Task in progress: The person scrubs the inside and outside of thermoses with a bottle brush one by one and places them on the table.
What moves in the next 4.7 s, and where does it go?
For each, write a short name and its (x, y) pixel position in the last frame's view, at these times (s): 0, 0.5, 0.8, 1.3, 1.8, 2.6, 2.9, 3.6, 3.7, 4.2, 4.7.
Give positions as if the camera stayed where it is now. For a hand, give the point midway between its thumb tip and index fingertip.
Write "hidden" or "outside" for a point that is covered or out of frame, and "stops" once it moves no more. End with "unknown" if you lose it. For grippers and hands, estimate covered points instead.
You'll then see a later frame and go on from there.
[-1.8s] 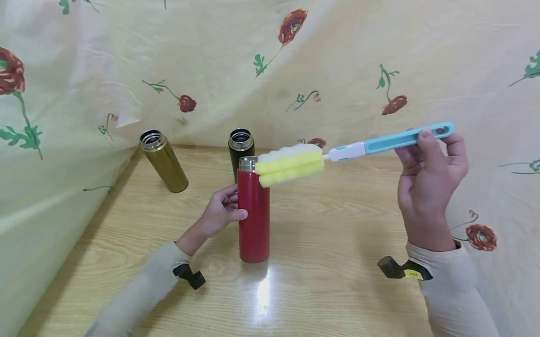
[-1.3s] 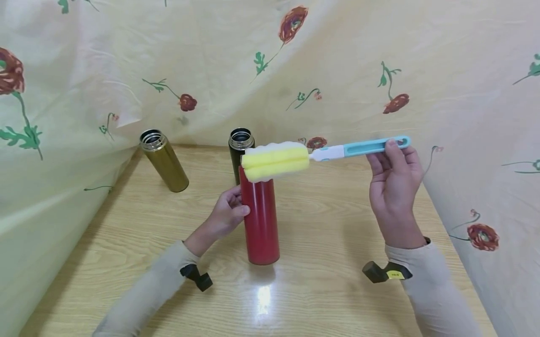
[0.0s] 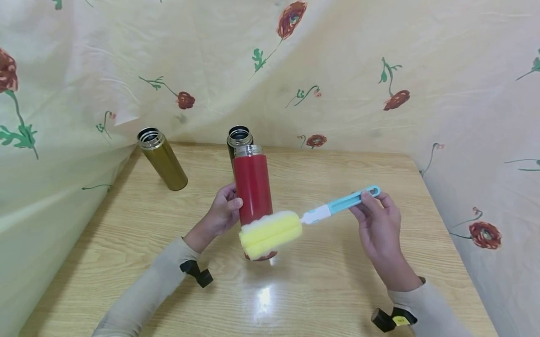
red thermos: (255, 202) (257, 203) (256, 205) (256, 208) (257, 213) (255, 210) (254, 206) (256, 205) (258, 206) (259, 210) (263, 211)
sponge bottle brush with blue handle: (313, 216) (314, 234) (316, 225) (319, 198) (322, 161) (313, 180) (313, 196) (315, 231) (316, 230) (318, 224) (322, 219)
left hand: (257, 192) (258, 191) (258, 191) (255, 196) (257, 200) (254, 197) (254, 196) (258, 194) (259, 197) (263, 202) (268, 201)
right hand: (373, 193) (374, 202) (377, 197) (381, 176) (386, 148) (374, 162) (373, 176) (373, 202) (374, 201) (375, 197) (377, 195)

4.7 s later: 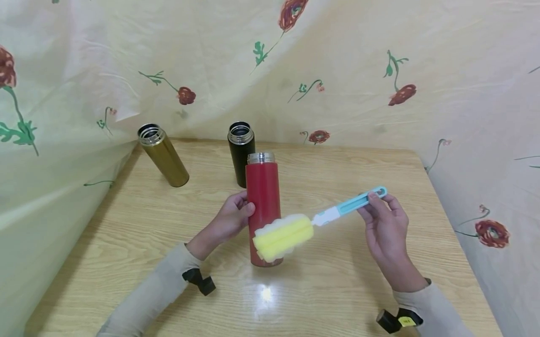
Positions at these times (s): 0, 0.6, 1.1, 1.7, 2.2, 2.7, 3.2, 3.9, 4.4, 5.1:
sponge bottle brush with blue handle: (324, 217) (324, 216) (329, 200) (328, 166) (328, 155) (326, 161) (328, 173) (321, 219) (321, 241) (326, 204)
right hand: (381, 193) (380, 192) (387, 180) (388, 151) (393, 140) (393, 149) (394, 164) (379, 202) (379, 212) (389, 184)

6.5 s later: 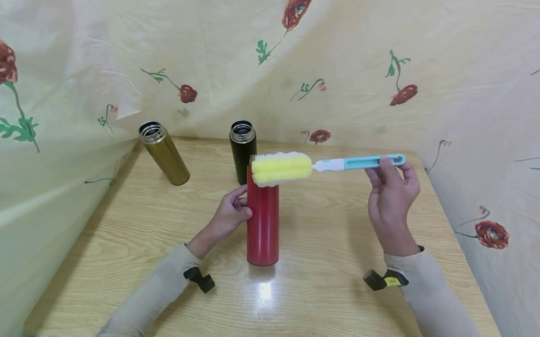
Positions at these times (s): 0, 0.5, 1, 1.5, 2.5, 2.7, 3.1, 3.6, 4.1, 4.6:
red thermos: (263, 212) (260, 206) (259, 204) (251, 200) (244, 197) (243, 197) (239, 196) (238, 193) stops
sponge bottle brush with blue handle: (329, 166) (325, 195) (324, 227) (329, 238) (304, 245) (303, 244) (303, 243) (313, 244) stops
left hand: (264, 197) (260, 192) (260, 190) (250, 190) (242, 185) (240, 185) (238, 184) stops
right hand: (395, 158) (385, 184) (385, 206) (390, 213) (366, 222) (365, 223) (367, 221) (385, 222) (375, 220) (378, 220)

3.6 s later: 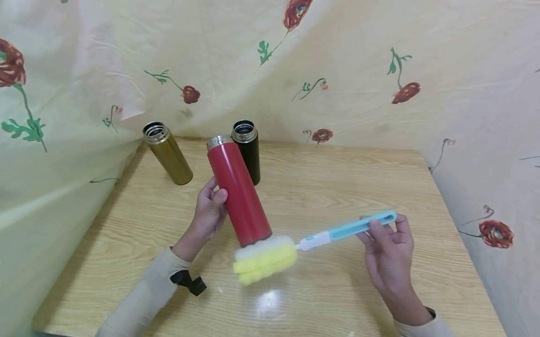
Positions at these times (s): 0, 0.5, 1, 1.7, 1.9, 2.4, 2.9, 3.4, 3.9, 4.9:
red thermos: (240, 192) (240, 191) (241, 190) (241, 192) (237, 190) (223, 183) (213, 161) (207, 152) stops
sponge bottle brush with blue handle: (314, 242) (312, 237) (313, 239) (311, 234) (315, 231) (333, 225) (338, 224) (341, 227) (343, 228) (351, 227)
left hand: (239, 180) (238, 181) (239, 179) (239, 180) (235, 180) (226, 178) (216, 161) (212, 150) stops
right hand: (385, 220) (376, 218) (379, 219) (373, 213) (378, 213) (399, 210) (406, 209) (412, 213) (413, 215) (424, 216)

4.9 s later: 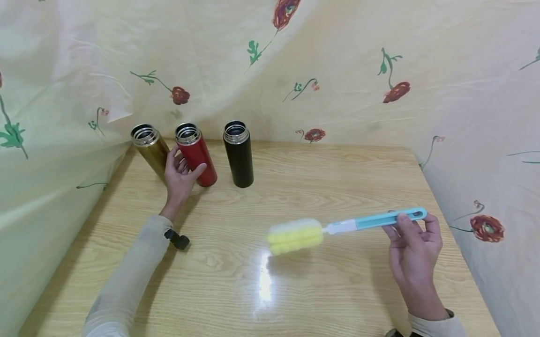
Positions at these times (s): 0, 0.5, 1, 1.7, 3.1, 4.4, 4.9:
black thermos: (239, 154) (239, 154) (239, 154) (239, 154) (239, 156) (247, 188) (250, 198)
sponge bottle brush with blue handle: (344, 227) (350, 221) (349, 221) (355, 221) (361, 217) hidden (401, 133)
left hand: (202, 154) (202, 158) (201, 175) (236, 165) (248, 156) (252, 189) (255, 199)
right hand: (415, 214) (422, 210) (420, 210) (429, 208) (435, 206) unknown

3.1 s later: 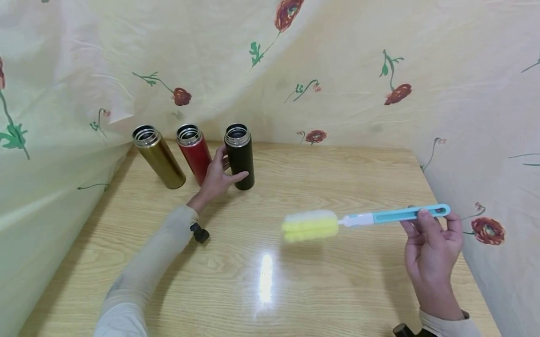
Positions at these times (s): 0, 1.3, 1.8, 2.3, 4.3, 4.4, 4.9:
black thermos: (240, 157) (248, 189) (252, 200) (254, 202) (261, 203) stops
sponge bottle brush with blue handle: (362, 219) hidden (403, 135) hidden hidden (347, 145) (340, 149)
left hand: (249, 158) (253, 190) (256, 200) (259, 203) (268, 203) stops

